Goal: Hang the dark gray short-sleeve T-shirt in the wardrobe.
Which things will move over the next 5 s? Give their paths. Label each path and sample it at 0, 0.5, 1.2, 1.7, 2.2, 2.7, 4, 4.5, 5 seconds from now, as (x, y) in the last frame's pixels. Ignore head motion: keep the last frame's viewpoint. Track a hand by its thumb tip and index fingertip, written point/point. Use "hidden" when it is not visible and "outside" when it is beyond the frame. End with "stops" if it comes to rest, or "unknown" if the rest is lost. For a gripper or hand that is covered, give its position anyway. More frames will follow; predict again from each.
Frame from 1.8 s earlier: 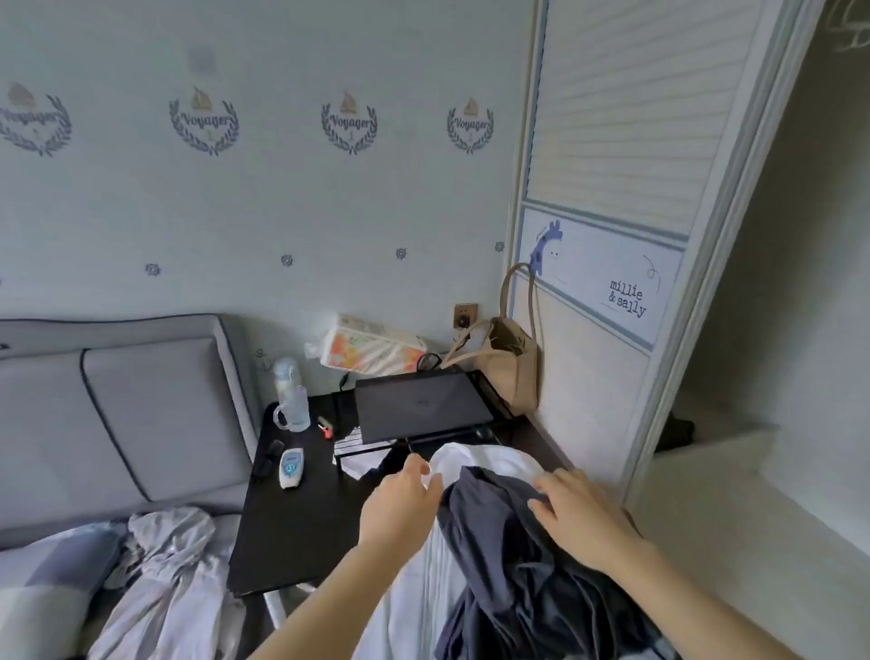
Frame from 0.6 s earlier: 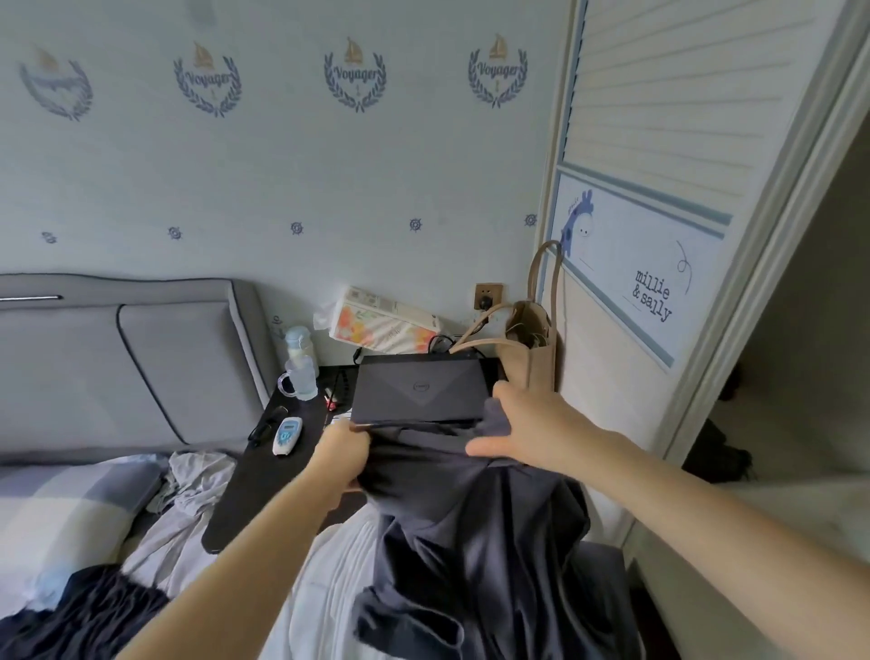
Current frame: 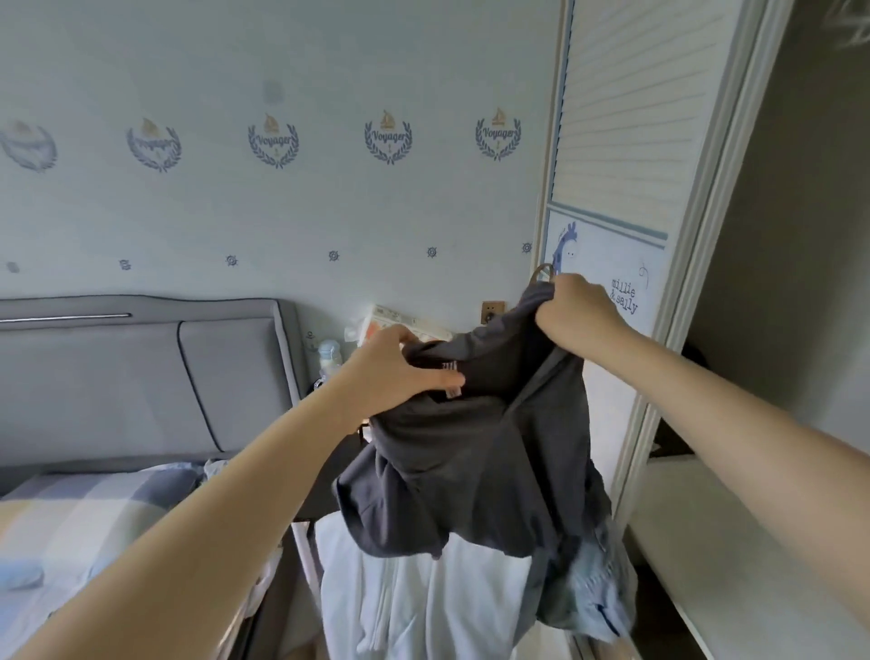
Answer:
dark gray T-shirt: (476, 442) (494, 394) (463, 410) (583, 369) (683, 236) (739, 179) (729, 167) (728, 170) (714, 204)
white wire hanger: hidden outside outside outside outside outside outside outside (831, 27)
left hand: (460, 380)/(426, 354) (325, 321)/(333, 314) (254, 111)/(263, 112) (476, 184)/(490, 202) (699, 106)/(694, 128) (766, 72)/(761, 90) (755, 85)/(754, 102) (755, 85)/(754, 102) (751, 86)/(745, 103)
right hand: (554, 307)/(553, 303) (596, 185)/(580, 181) (614, 86)/(615, 124) (665, 287)/(691, 301) (834, 65)/(834, 90) outside outside outside (848, 32)/(868, 38)

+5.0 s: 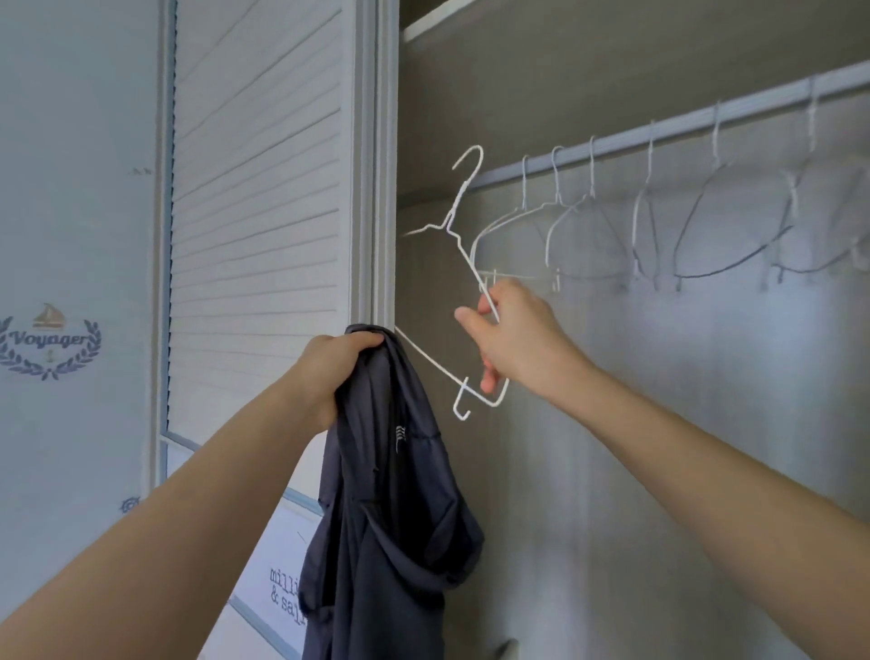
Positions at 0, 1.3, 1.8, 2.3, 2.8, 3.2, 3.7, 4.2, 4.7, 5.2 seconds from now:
dark gray T-shirt: (387, 504) (510, 654) outside (494, 602) (424, 630) (420, 659) outside outside outside outside
white wire hanger: (449, 299) (592, 608) (604, 577) (545, 452) (410, 499) (418, 518) (478, 512) (545, 501) (512, 475) (723, 470)
left hand: (385, 340)/(382, 354) (520, 464)/(505, 476) (563, 509)/(507, 495) (504, 388)/(468, 409) (364, 455)/(318, 474) (375, 469)/(330, 494) (431, 466)/(395, 498) (402, 498)/(382, 503) (401, 458)/(385, 483) (620, 454)/(584, 464)
right hand: (463, 307)/(480, 316) (544, 464)/(541, 512) (593, 440)/(598, 487) (499, 588)/(500, 564) (568, 591)/(569, 576) (579, 515)/(545, 498) (578, 480)/(618, 520) (635, 475)/(646, 492) (666, 479)/(669, 524) outside

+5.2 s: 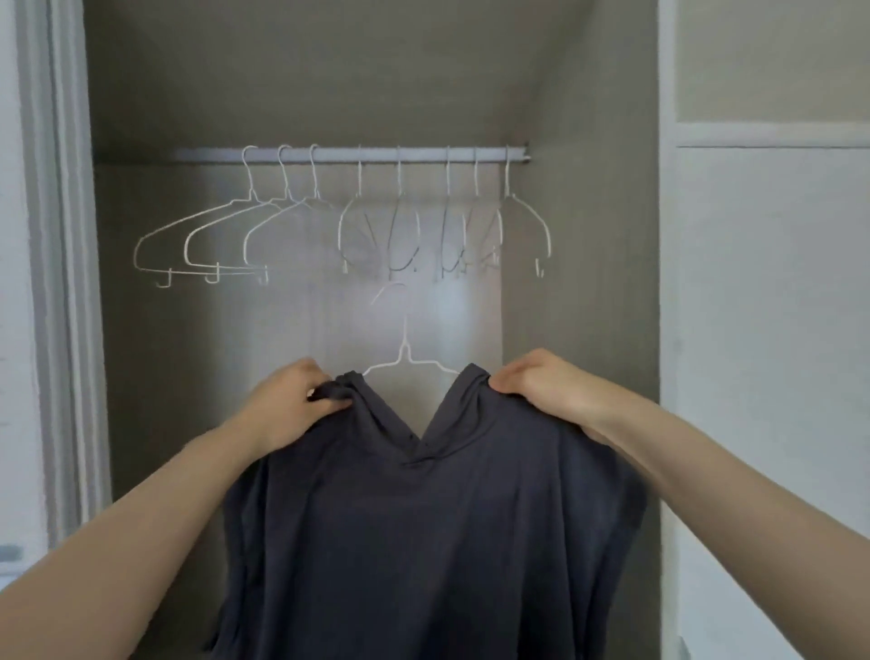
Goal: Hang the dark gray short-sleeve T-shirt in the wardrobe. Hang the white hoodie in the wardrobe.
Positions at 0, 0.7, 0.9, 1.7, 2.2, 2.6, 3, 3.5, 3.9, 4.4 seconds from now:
dark gray T-shirt: (428, 524) (610, 456) (621, 418) (556, 357) (513, 321) (514, 309) (516, 297) (519, 348) (520, 388) (572, 383)
white wire hanger: (405, 392) (556, 329) (583, 295) (543, 249) (510, 202) (510, 206) (510, 210) (515, 220) (522, 223) hidden
white wire hanger: (511, 234) (511, 234) (511, 234) (489, 227) (439, 234) (483, 224) (464, 244) (474, 233) stops
left hand: (346, 397)/(322, 409) (528, 346)/(532, 313) (539, 298)/(537, 263) (496, 255)/(503, 267) (454, 264)/(453, 264) (537, 296)/(510, 280) (510, 307)/(507, 298) (502, 328)/(504, 321) (503, 358)/(500, 352) (393, 507)/(404, 506)
right hand: (491, 384)/(492, 405) (631, 314)/(621, 336) (636, 282)/(625, 292) (558, 243)/(560, 247) (516, 189)/(514, 186) unknown

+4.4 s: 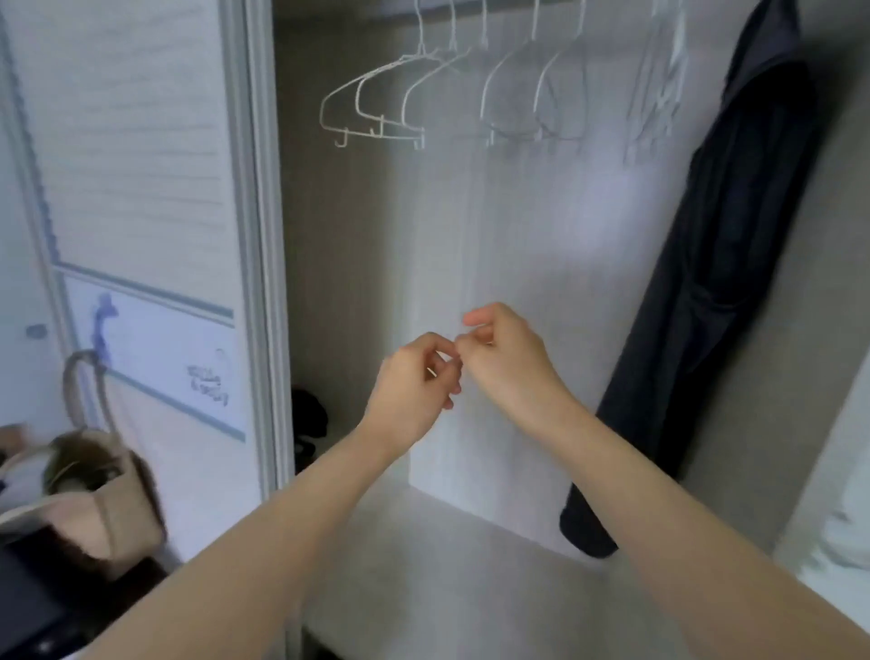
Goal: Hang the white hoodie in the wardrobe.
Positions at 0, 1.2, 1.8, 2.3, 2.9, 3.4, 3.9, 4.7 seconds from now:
left hand: (448, 367)/(459, 369) outside unknown
right hand: (462, 334)/(461, 311) outside outside outside outside unknown

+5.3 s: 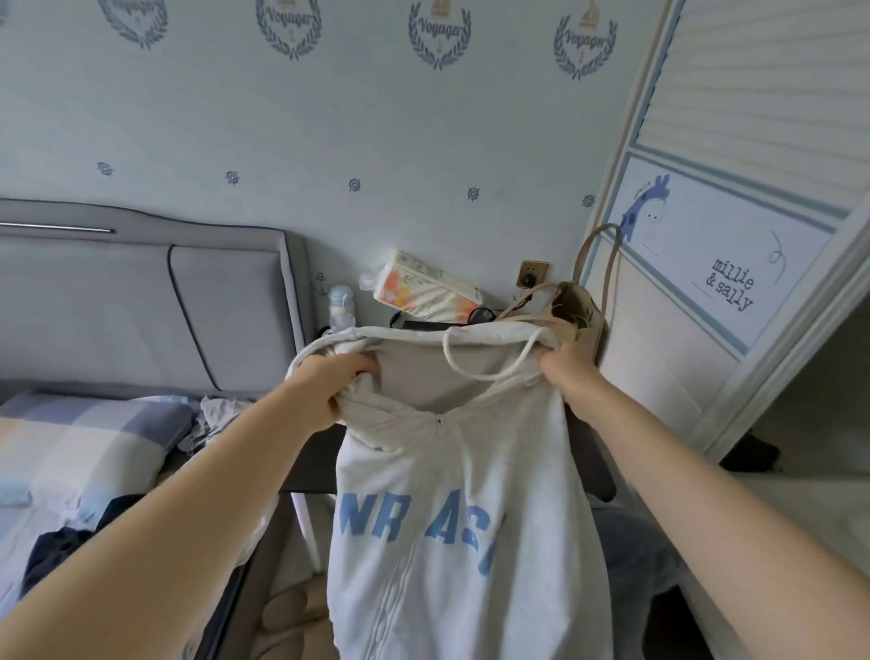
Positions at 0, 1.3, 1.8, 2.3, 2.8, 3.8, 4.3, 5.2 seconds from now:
white hoodie with blue letters: (455, 497) outside outside outside outside outside outside outside
left hand: (382, 368)/(365, 364) outside outside/(855, 388) outside outside outside outside outside
right hand: (532, 343)/(540, 345) outside outside unknown

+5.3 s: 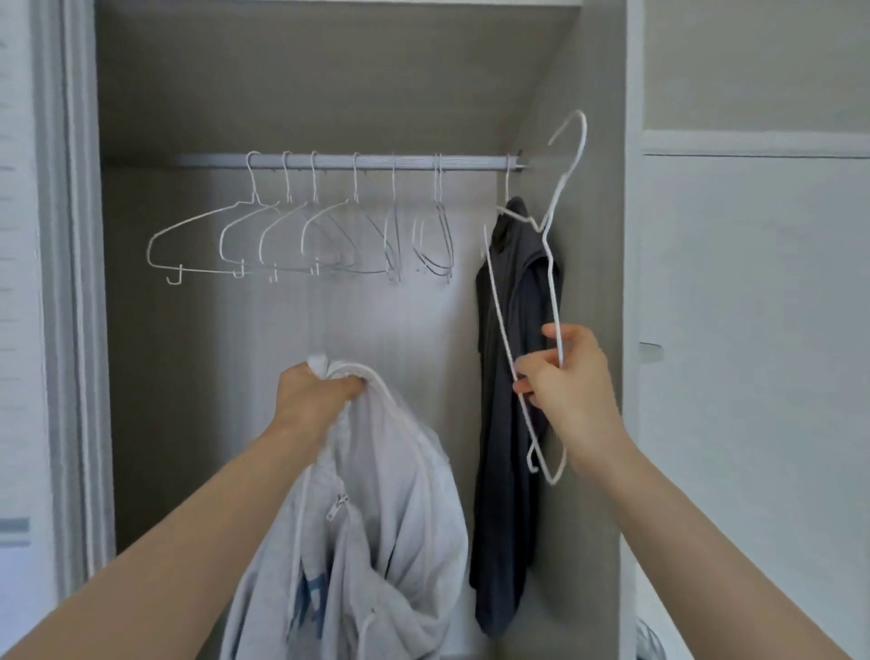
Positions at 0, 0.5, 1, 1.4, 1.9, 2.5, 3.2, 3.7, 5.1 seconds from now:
white hoodie with blue letters: (353, 524) (360, 604) outside outside outside outside outside outside (425, 658)
white wire hanger: (533, 327) (609, 510) (628, 621) (617, 607) (586, 594) (514, 475) (363, 471) (444, 552) (417, 487)
left hand: (359, 384)/(351, 377) (359, 399)/(339, 418) (369, 469)/(346, 475) (367, 472)/(363, 473) (529, 435)/(522, 467) (435, 408)/(405, 458) (284, 417)/(221, 479) (361, 487)/(333, 508) (341, 453)/(329, 501)
right hand: (529, 356)/(540, 328) (621, 402)/(596, 416) (577, 493)/(560, 520) (567, 481)/(546, 502) (562, 470)/(573, 515) (581, 539)/(586, 532) (559, 601)/(535, 560) (504, 451)/(504, 454) (491, 423)/(513, 467)

